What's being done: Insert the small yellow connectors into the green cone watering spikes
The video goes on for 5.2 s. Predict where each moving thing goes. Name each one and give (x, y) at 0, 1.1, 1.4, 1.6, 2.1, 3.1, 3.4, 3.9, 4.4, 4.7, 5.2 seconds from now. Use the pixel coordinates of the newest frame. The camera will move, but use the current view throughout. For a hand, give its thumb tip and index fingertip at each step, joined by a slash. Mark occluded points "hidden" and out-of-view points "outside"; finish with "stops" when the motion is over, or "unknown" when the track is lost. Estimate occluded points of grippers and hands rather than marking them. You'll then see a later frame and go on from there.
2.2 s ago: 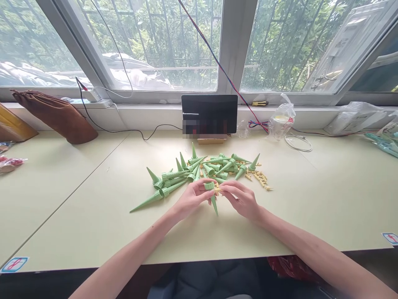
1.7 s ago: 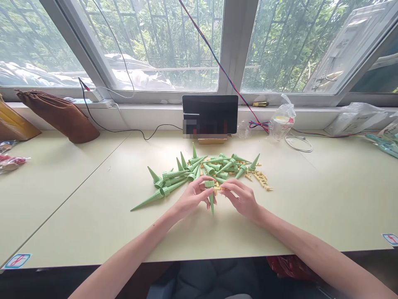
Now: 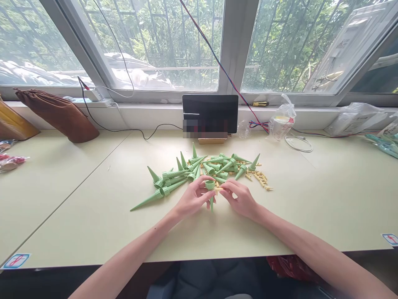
right hand: (222, 192)/(220, 192) (222, 192)/(226, 203) (220, 192)/(222, 199) (219, 195)/(219, 190) (221, 192)/(220, 195) (221, 193)/(221, 195) (221, 192)/(225, 201) (219, 194)/(218, 194) (220, 193)/(223, 201) (221, 192)/(228, 203) (218, 195)/(221, 198)

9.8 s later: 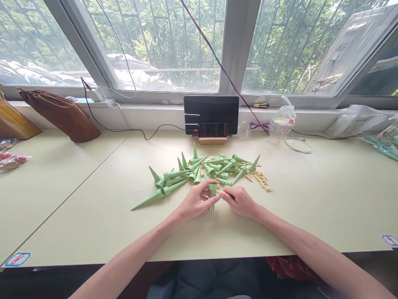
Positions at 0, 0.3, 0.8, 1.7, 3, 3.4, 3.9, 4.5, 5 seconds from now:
green cone watering spike: (213, 194) (214, 196) (215, 188) (222, 190) (270, 161) (265, 163) (262, 164) (257, 168) (257, 168)
bunch of small yellow connectors: (262, 179) (262, 179) (262, 179) (262, 179) (262, 179) (262, 179) (262, 179) (251, 178) (256, 178)
left hand: (221, 197)/(220, 185) (216, 187)/(217, 183) (210, 178)/(207, 185) (215, 187)/(210, 199) stops
right hand: (221, 193)/(230, 201) (223, 191)/(227, 199) (225, 192)/(220, 186) (226, 192)/(224, 190) (266, 163)/(265, 166) (260, 166)/(261, 168) (256, 165)/(258, 168) (251, 172)/(257, 177) (256, 185)/(266, 182)

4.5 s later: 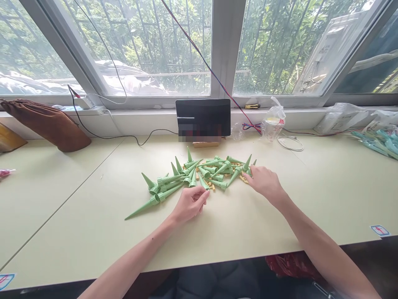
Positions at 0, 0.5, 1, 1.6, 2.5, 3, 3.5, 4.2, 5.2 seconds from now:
bunch of small yellow connectors: (246, 179) (251, 179) (252, 181) (252, 183) (241, 184) (235, 183) stops
left hand: (211, 193)/(206, 203) (212, 194)/(207, 204) (212, 194)/(208, 204) (212, 194)/(208, 205) (212, 195)/(209, 205) (210, 194)/(206, 204) (203, 188)/(202, 195) (198, 186)/(197, 184) (151, 171)/(137, 155)
right hand: (246, 173)/(253, 177) (252, 185)/(262, 181) (254, 188)/(261, 179) (257, 190)/(264, 185) (251, 193)/(250, 194) (240, 184)/(243, 186) (216, 181)/(217, 183) (217, 184)/(215, 182) (216, 184)/(212, 184)

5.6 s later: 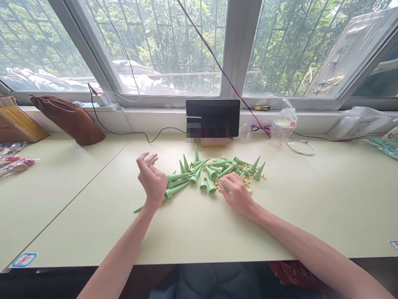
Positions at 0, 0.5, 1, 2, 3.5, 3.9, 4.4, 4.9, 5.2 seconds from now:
green cone watering spike: (211, 185) (210, 191) (209, 196) (214, 187) (210, 184) stops
left hand: (154, 166)/(151, 152) (200, 186)/(203, 178) (206, 181)/(205, 178) (216, 191)/(218, 192) (207, 180)/(205, 185) stops
right hand: (221, 184)/(218, 185) (208, 203)/(211, 191) (209, 202)/(213, 205) (215, 192)/(216, 195) (234, 179)/(236, 185) (220, 191)/(220, 193) (221, 192)/(223, 193) stops

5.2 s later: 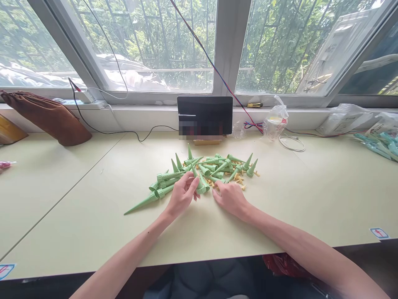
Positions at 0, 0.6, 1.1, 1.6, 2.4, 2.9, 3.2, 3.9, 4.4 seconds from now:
small yellow connector: hidden (213, 185) (211, 183) (208, 188) (208, 187) (208, 183) (208, 187) (208, 191) (210, 185)
left hand: (200, 178)/(198, 182) (200, 179)/(199, 183) (200, 178)/(198, 183) (205, 181)/(204, 187) (208, 186)/(204, 192) (201, 178)/(203, 182) (203, 180)/(204, 181) (205, 183)/(204, 181) (208, 186)/(207, 184)
right hand: (215, 189)/(218, 190) (216, 186)/(218, 190) (214, 185)/(215, 190) (211, 190)/(211, 194) (212, 190)/(207, 189) (214, 188)/(209, 185) (213, 191)/(208, 190) (212, 192)/(207, 192) (215, 187)/(211, 189)

